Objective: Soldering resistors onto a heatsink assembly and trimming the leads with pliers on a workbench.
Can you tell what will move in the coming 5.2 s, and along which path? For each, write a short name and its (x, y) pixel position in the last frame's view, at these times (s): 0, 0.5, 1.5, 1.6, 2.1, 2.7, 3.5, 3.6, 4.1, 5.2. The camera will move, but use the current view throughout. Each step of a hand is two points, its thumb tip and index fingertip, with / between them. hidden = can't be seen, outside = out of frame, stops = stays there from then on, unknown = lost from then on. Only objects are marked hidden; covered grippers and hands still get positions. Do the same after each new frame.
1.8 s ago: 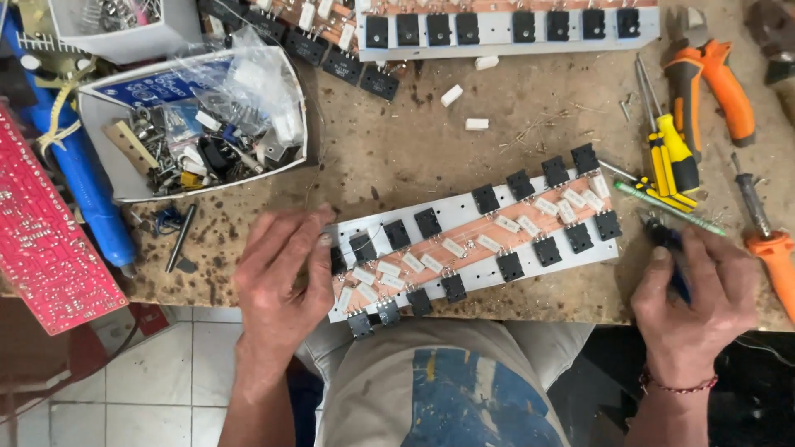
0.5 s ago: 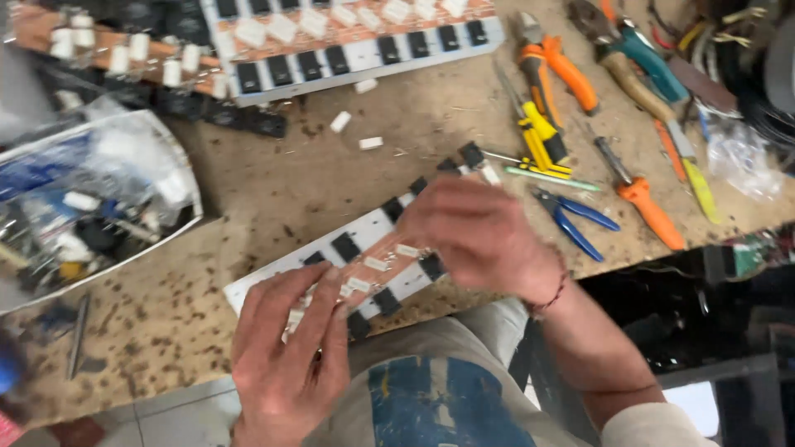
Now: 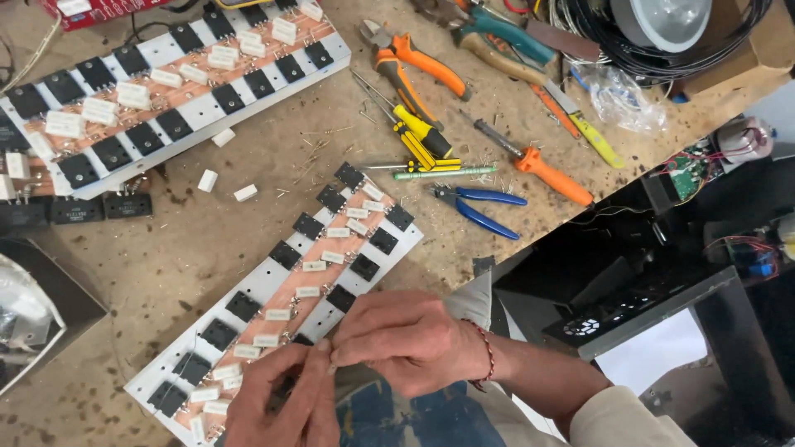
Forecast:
blue-handled flush cutters: (475, 205) (463, 205) (335, 429) (329, 432) (322, 432) (364, 371) (363, 361) (358, 362) (330, 446) (350, 428)
small axial resistor with wire leads: (333, 356) (314, 357) outside outside (267, 429) (329, 416) (331, 401) (326, 403) (255, 423) (267, 427)
left hand: (327, 367)/(321, 347) (308, 373)/(306, 359) outside outside (269, 438)/(244, 429) (335, 428)/(315, 418) (329, 419)/(313, 403) (326, 422)/(306, 409) (255, 430)/(243, 422) (266, 432)/(252, 421)
right hand: (353, 336)/(335, 357) (458, 224)/(473, 188) outside outside outside (339, 406)/(340, 399) (339, 394)/(343, 390) (336, 392)/(340, 392) (345, 437)/outside (356, 417)/outside

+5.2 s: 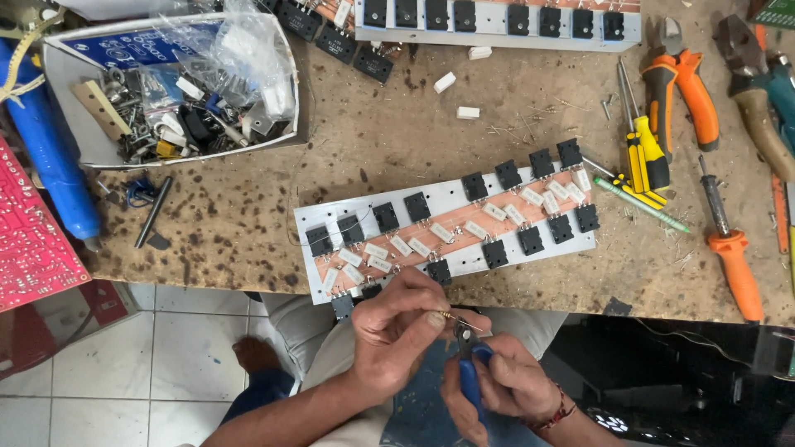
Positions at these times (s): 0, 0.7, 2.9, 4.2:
blue-handled flush cutters: (471, 363) (471, 364) (618, 258) (618, 258)
orange-handled soldering iron: (728, 245) (728, 245) hidden (511, 302)
small axial resistor with wire leads: (446, 315) (448, 319) hidden (383, 265)
left hand: (437, 318)/(441, 302) (439, 322)/(443, 306) (313, 260)/(340, 257) (373, 291)/(369, 276)
right hand: (494, 357)/(489, 400) (491, 358)/(494, 401) (676, 302)/(695, 304) (524, 319)/(535, 304)

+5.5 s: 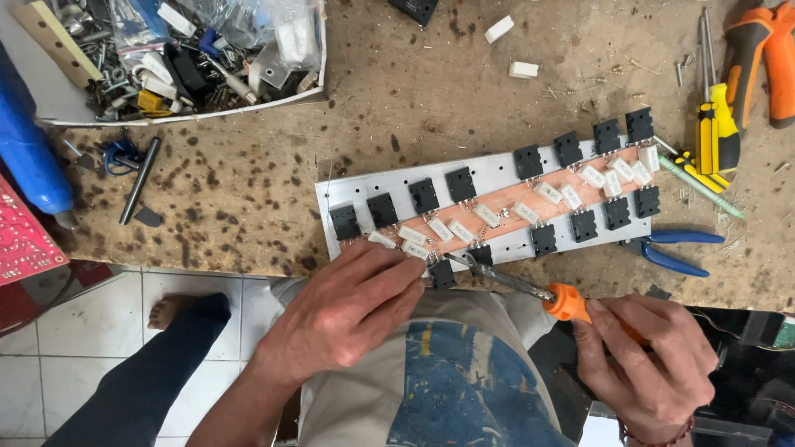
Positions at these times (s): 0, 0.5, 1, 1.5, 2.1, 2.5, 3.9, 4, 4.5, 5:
orange-handled soldering iron: (565, 302) (573, 300) (589, 294) (574, 306) (565, 304) (562, 304) (566, 311) (567, 310) (594, 313) (592, 311)
left hand: (423, 288)/(416, 285) (418, 291)/(413, 281) (356, 237)/(395, 241) (439, 245)/(440, 258) (441, 243)/(441, 254) (436, 241)/(440, 253) (446, 238)/(431, 255) (444, 239)/(430, 252) (448, 243)/(434, 254) (451, 242)/(437, 256)
right hand: (576, 315)/(590, 311) (582, 306)/(597, 305) (599, 305)/(614, 297) (586, 316)/(595, 311) (576, 311)/(589, 306) (577, 309)/(587, 308) (586, 321)/(588, 332) (586, 323)/(590, 331) (607, 324)/(621, 327) (603, 320)/(619, 316)

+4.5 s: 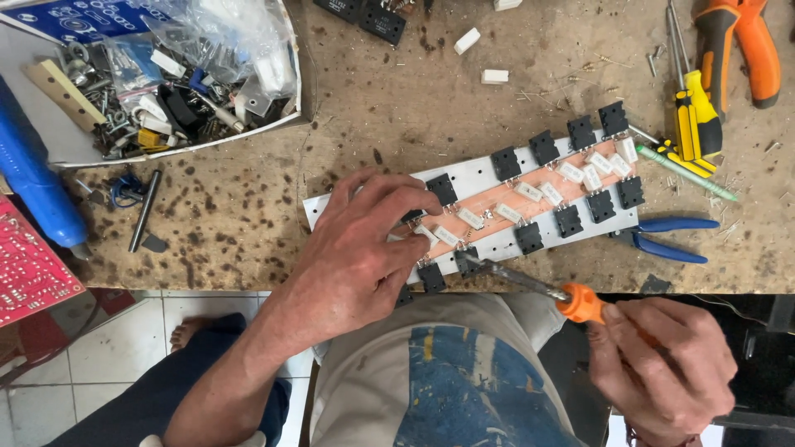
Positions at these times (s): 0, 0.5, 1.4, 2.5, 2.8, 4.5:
orange-handled soldering iron: (580, 303) (581, 301) (546, 314) (581, 315) (627, 303) hidden
left hand: (427, 245)/(415, 256) (430, 243)/(418, 258) (426, 251)/(416, 258) (421, 245)/(413, 260) (422, 241)/(421, 249) (420, 233)/(422, 239)
right hand: (593, 313)/(607, 315) (590, 310)/(604, 304) (556, 338)/(568, 308) (580, 334)/(601, 324) (617, 318)/(654, 305) (749, 222)/(756, 209)

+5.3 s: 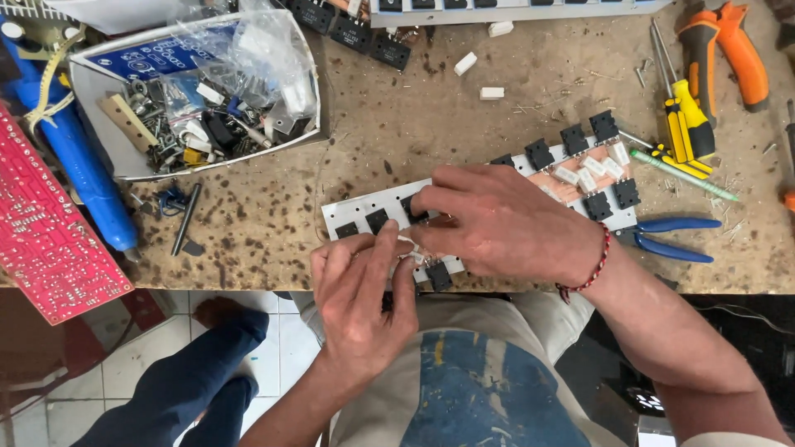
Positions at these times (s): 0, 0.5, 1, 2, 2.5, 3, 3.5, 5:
left hand: (409, 250)/(392, 223) (416, 244)/(409, 210) (432, 249)/(424, 226) (441, 256)/(437, 222) (437, 253)/(432, 224) (429, 253)/(427, 216) (435, 251)/(433, 219) (423, 259)/(426, 240)
right hand: (444, 225)/(419, 233) (443, 237)/(443, 238) (451, 243)/(447, 246) (463, 256)/(458, 258) (464, 254)/(459, 248) (461, 247)/(444, 249) (456, 247)/(456, 247) (451, 248)/(450, 252)

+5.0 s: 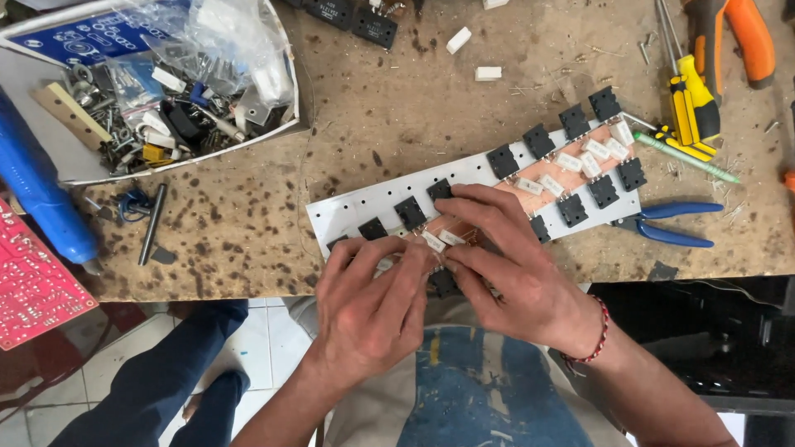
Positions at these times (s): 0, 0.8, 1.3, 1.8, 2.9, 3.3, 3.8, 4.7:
left hand: (421, 268)/(424, 247) (412, 257)/(421, 232) (410, 257)/(418, 235) (413, 258)/(423, 240) (406, 263)/(421, 241) (417, 270)/(440, 246) (412, 270)/(438, 240) (405, 267)/(424, 239)
right hand: (451, 253)/(449, 256) (483, 262)/(465, 252) (475, 270)/(452, 251) (455, 284)/(448, 252) (451, 298)/(449, 256) (453, 296)/(453, 251) (458, 296)/(458, 250) (460, 300)/(456, 248)

